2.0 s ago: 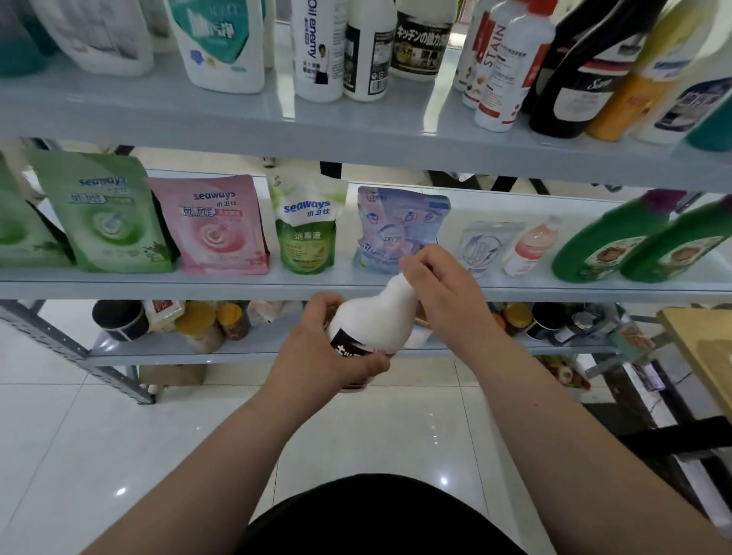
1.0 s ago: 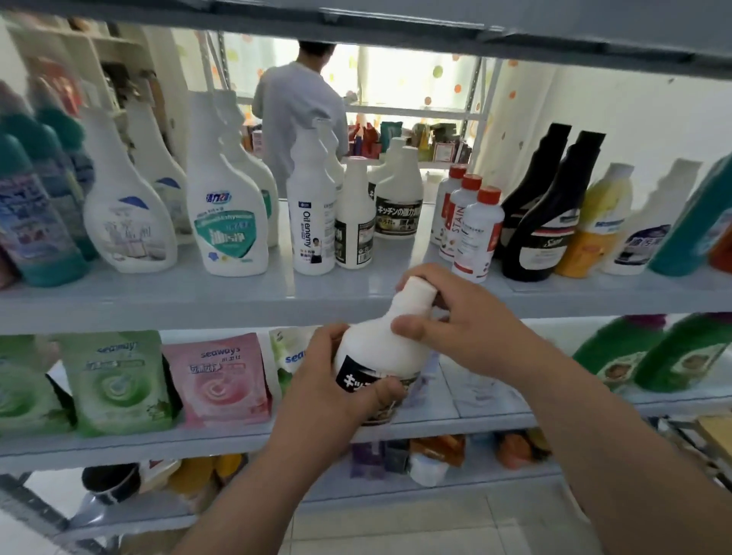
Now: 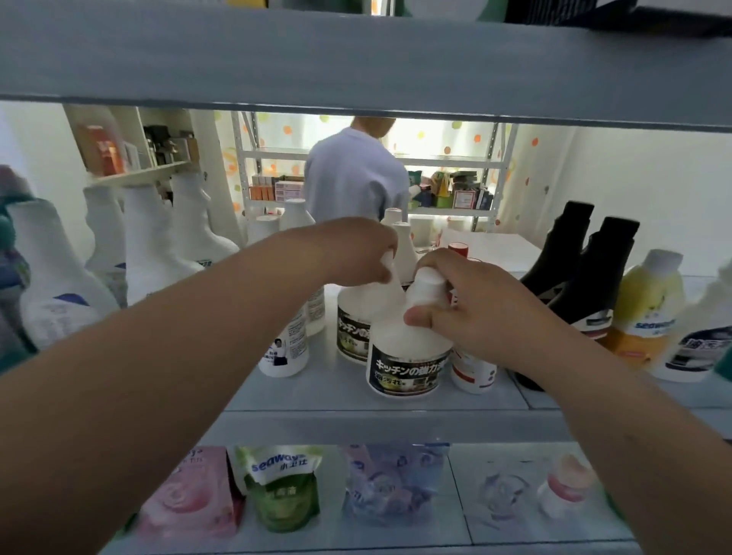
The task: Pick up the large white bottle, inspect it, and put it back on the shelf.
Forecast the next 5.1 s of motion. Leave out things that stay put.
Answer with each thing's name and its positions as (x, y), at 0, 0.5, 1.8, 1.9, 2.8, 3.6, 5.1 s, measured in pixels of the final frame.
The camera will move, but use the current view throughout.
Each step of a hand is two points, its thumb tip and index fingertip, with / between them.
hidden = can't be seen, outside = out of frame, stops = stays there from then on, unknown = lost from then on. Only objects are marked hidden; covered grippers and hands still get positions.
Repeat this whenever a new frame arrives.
large white bottle with black label: (409, 343) (408, 339) (401, 331) (401, 331) (399, 318) stops
large white bottle with black label: (366, 315) (393, 266) stops
large white bottle with black label: (391, 220) (391, 220) (382, 188) (380, 184) (339, 506) outside outside
left hand: (389, 270)/(389, 253) (383, 296)/(391, 267) (414, 359)/(387, 294) (414, 358)/(384, 293) outside/(334, 451) outside outside
right hand: (402, 313)/(416, 281) (393, 308)/(408, 271) (399, 184)/(396, 154) (406, 186)/(401, 158) outside/(374, 469) outside outside

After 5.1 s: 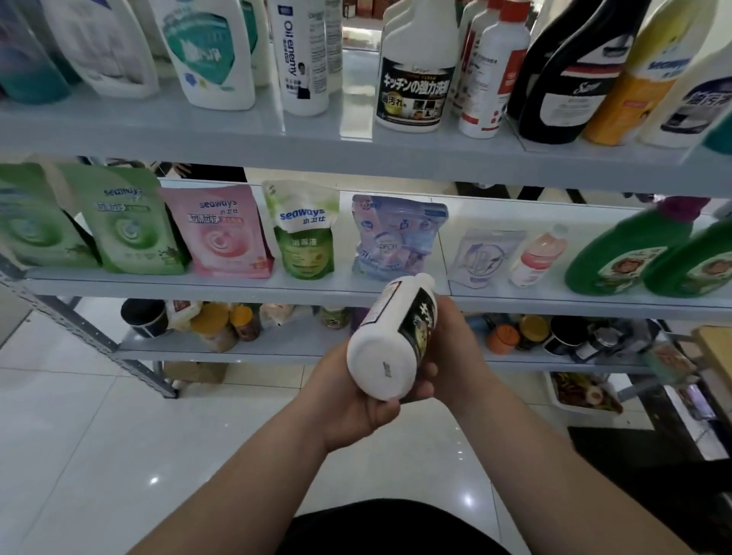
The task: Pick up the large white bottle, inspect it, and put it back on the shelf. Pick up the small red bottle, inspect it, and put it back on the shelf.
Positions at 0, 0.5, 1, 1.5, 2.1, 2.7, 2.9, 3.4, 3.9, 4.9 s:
large white bottle with black label: (395, 334) (357, 334) (325, 314) (295, 310) (383, 133) (426, 79) (419, 73) (416, 63) stops
left hand: (393, 336)/(432, 355) (342, 306)/(384, 334) (329, 358)/(318, 288) (298, 353)/(305, 276) (346, 162)/(378, 123) (367, 163)/(360, 139) (366, 167)/(360, 143) (364, 168)/(355, 150) (363, 174)/(353, 152) (498, 120)/(459, 89)
right hand: (417, 284)/(384, 309) (391, 275)/(376, 292) (358, 254)/(372, 278) (333, 221)/(345, 249) (332, 165)/(417, 89) (380, 102)/(468, 41) (375, 94)/(456, 33) (372, 82)/(461, 55) (395, 147)/(423, 124) (515, 217)/(520, 161)

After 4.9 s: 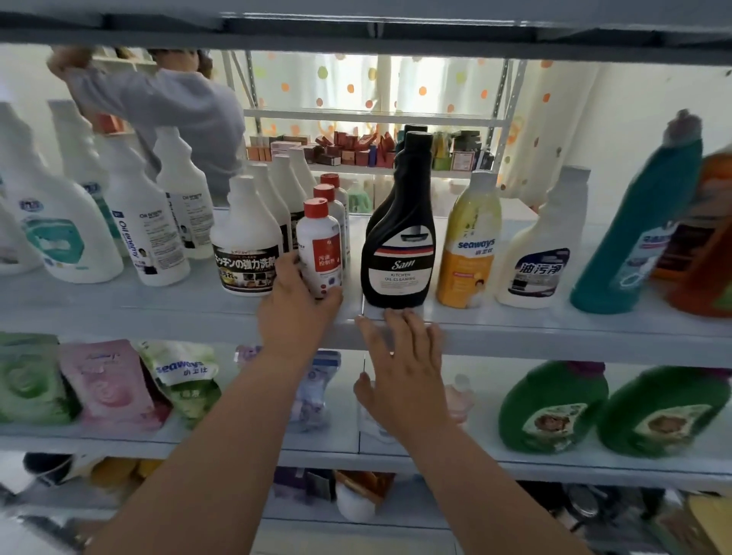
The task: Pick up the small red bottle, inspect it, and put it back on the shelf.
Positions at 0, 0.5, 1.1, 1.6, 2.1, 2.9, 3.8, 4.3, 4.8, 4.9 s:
small red-capped STAIN bottle: (320, 248) (296, 352) (182, 443) (120, 490) (177, 484) (278, 440) (212, 499) (168, 517) (223, 425) (247, 392)
left hand: (338, 287)/(296, 261) (290, 391)/(286, 337) (195, 427)/(233, 434) (130, 449)/(187, 454) (177, 521)/(202, 457) (270, 468)/(265, 432) outside/(237, 469) outside/(188, 486) (214, 445)/(221, 387) (229, 408)/(243, 356)
right hand: (368, 384)/(367, 324) (319, 387)/(311, 344) (203, 452)/(219, 397) (128, 493)/(165, 423) (199, 450)/(219, 408) (292, 390)/(286, 399) (257, 431)/(265, 462) (230, 424)/(218, 459) (200, 437)/(270, 365) (236, 404)/(295, 338)

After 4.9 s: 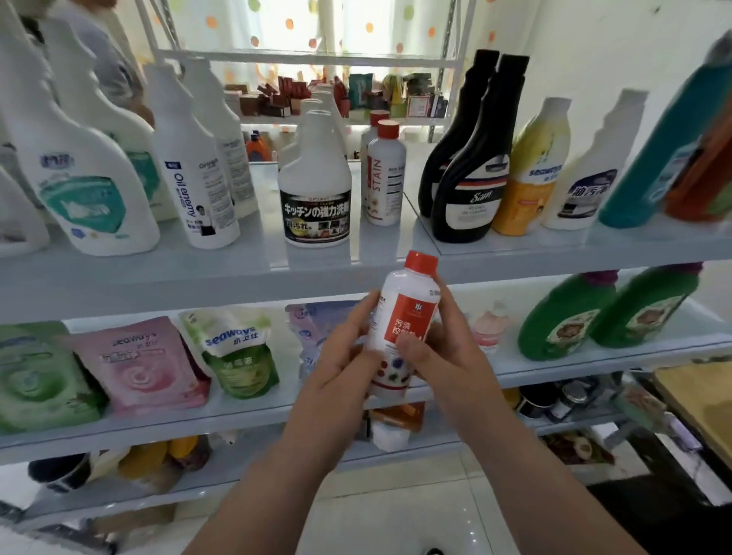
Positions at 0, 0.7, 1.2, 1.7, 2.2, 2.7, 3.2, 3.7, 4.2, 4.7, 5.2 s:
small red-capped STAIN bottle: (404, 324) (458, 215) (455, 214) (376, 185) (367, 182) stops
small red-capped STAIN bottle: (385, 174) (385, 166) (374, 193) (299, 273) (310, 319) (333, 386) (396, 398) (491, 401) (546, 414) (517, 437) (446, 425)
left hand: (380, 344)/(379, 294) (414, 200)/(356, 156) (403, 234)/(364, 180) (326, 311)/(296, 255) (305, 354)/(308, 309) (329, 394)/(323, 378) (367, 387)/(398, 380) (467, 410)/(465, 400) (546, 437)/(516, 417) (527, 477)/(495, 419) (478, 465)/(452, 395)
right hand: (394, 337)/(420, 272) (444, 237)/(478, 175) (441, 236)/(474, 180) (362, 194)/(398, 145) (336, 287)/(319, 260) (346, 375)/(351, 326) (397, 373)/(398, 339) (492, 356)/(474, 364) (554, 363)/(529, 362) (536, 390)/(536, 408) (453, 351)/(464, 369)

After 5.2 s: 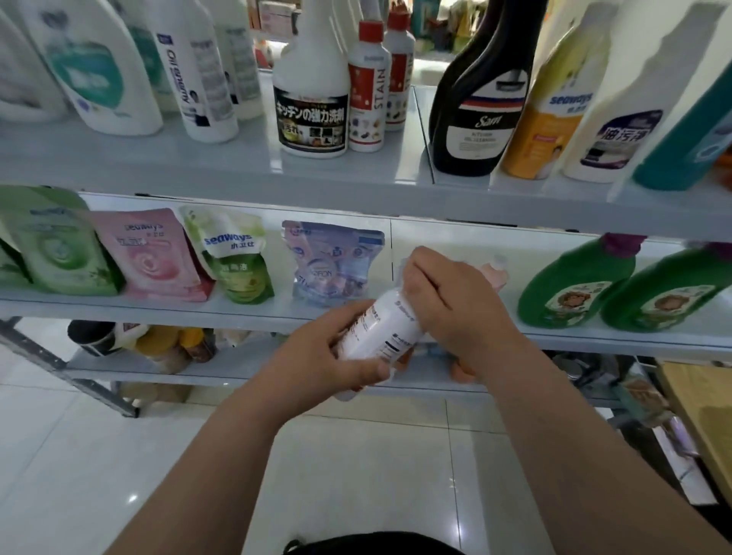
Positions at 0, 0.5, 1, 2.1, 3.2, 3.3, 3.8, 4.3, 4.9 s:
small red-capped STAIN bottle: (380, 334) (334, 226) (393, 108) (394, 105) (398, 120) (403, 116) (386, 86) stops
small red-capped STAIN bottle: (397, 71) (397, 71) (397, 71) outside (295, 113) (298, 112) (308, 100) (315, 157) (336, 256)
left hand: (396, 372)/(393, 309) (313, 242)/(320, 188) outside outside (287, 55)/(297, 19) (292, 54)/(305, 18) (324, 114)/(292, 16) (303, 177)/(289, 148) (315, 266)/(357, 257)
right hand: (406, 269)/(415, 290) (318, 257)/(355, 202) (371, 140)/(417, 86) (375, 136)/(418, 89) (377, 47)/(372, 37) (384, 46)/(380, 35) (368, 122)/(418, 61) (334, 183)/(327, 142) (339, 281)/(355, 227)

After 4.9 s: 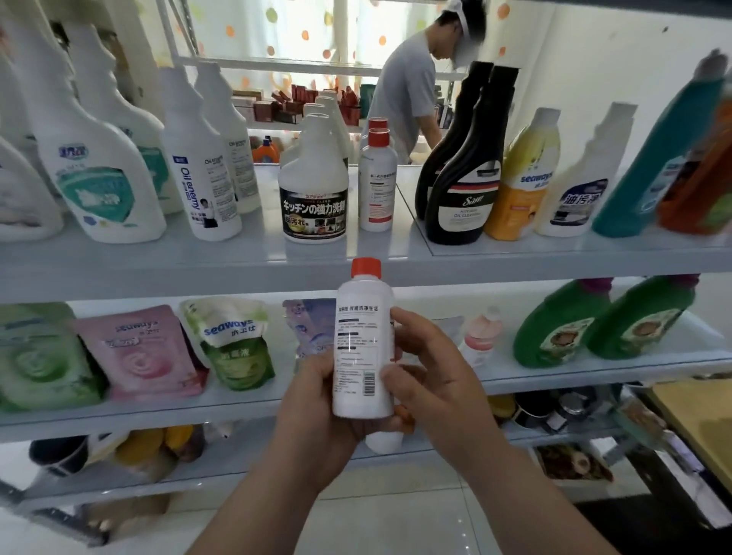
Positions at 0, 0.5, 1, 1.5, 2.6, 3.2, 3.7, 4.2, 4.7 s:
small red-capped STAIN bottle: (364, 340) (503, 401) (583, 430) (546, 454) (381, 487) (349, 375) (384, 214) (385, 199) (384, 189)
left hand: (350, 355)/(391, 341) (482, 383)/(508, 376) (638, 456)/(590, 408) (546, 459)/(534, 450) (385, 515)/(401, 443) (338, 371)/(337, 339) (347, 236)/(357, 204) (328, 284)/(318, 257) (322, 295)/(317, 257)
right hand: (384, 370)/(387, 313) (534, 418)/(523, 361) (616, 417)/(593, 363) (540, 408)/(520, 414) (407, 417)/(410, 426) (370, 337)/(373, 313) (372, 245)/(399, 188) (368, 223)/(398, 176) (363, 216)/(397, 206)

